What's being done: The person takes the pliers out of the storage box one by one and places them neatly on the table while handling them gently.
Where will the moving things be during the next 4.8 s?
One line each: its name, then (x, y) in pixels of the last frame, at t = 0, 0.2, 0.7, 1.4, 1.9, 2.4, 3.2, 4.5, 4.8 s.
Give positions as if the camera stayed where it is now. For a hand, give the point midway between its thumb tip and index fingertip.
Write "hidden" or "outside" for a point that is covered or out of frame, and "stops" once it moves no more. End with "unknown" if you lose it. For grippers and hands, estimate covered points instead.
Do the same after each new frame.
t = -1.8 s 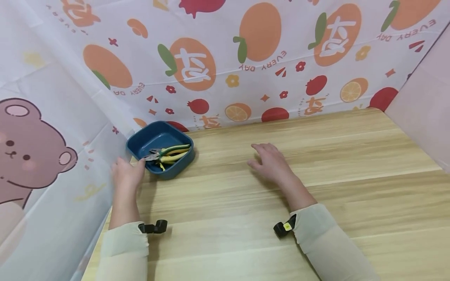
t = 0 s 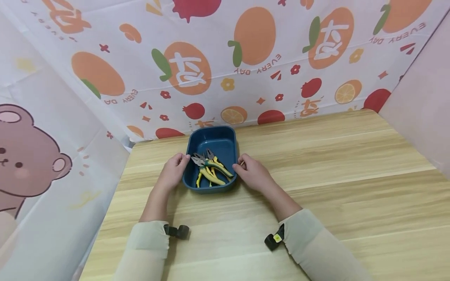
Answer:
green and yellow pliers: (210, 167) (209, 167) (209, 167) (203, 167) (205, 163) (207, 152) (222, 138) (254, 155) (255, 160)
right hand: (223, 166) (223, 166) (221, 162) (189, 173) (192, 163) (192, 151) (205, 135) (241, 157) (241, 156)

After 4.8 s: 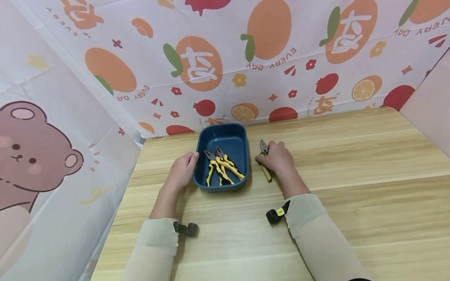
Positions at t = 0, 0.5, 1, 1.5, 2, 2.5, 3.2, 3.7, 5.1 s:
yellow and black pliers: (227, 162) (227, 162) (227, 162) (227, 162) (227, 162) (227, 162) (227, 162) (220, 159) (219, 151)
right hand: (251, 153) (249, 152) (249, 151) (249, 152) (249, 152) (250, 150) (221, 144) (200, 159) (205, 149)

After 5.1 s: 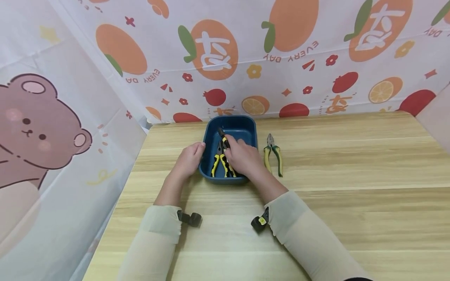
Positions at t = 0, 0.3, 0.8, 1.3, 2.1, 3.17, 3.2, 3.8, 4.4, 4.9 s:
yellow and black pliers: (226, 144) (227, 140) (233, 135) (250, 127) (292, 142) (292, 151) stops
right hand: (214, 142) (214, 137) (216, 133) (233, 121) (278, 131) (277, 141) stops

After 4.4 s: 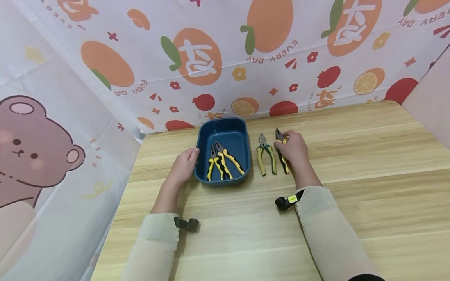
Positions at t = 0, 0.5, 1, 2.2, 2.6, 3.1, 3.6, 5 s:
right hand: (268, 138) (268, 138) (268, 138) (269, 137) (256, 130) (208, 154) (205, 161) (206, 162)

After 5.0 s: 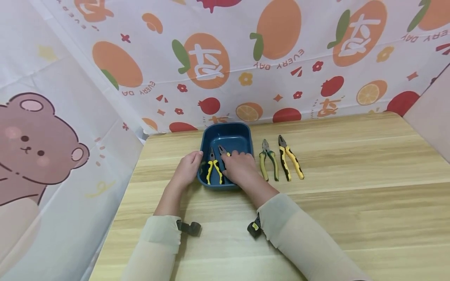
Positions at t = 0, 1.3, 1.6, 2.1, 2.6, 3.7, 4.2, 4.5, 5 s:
yellow and black pliers: (227, 157) (220, 156) (219, 154) (220, 152) (219, 152) (223, 145) (232, 136) (252, 125) (288, 127)
right hand: (209, 165) (207, 154) (203, 152) (206, 153) (203, 152) (208, 142) (218, 133) (238, 122) (271, 122)

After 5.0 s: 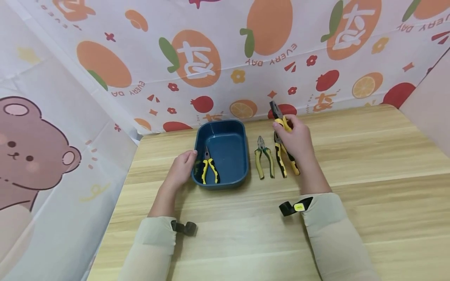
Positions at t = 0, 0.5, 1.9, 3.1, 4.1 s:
yellow and black pliers: (283, 124) (301, 139) (300, 148) stops
right hand: (265, 120) (286, 134) (287, 144) stops

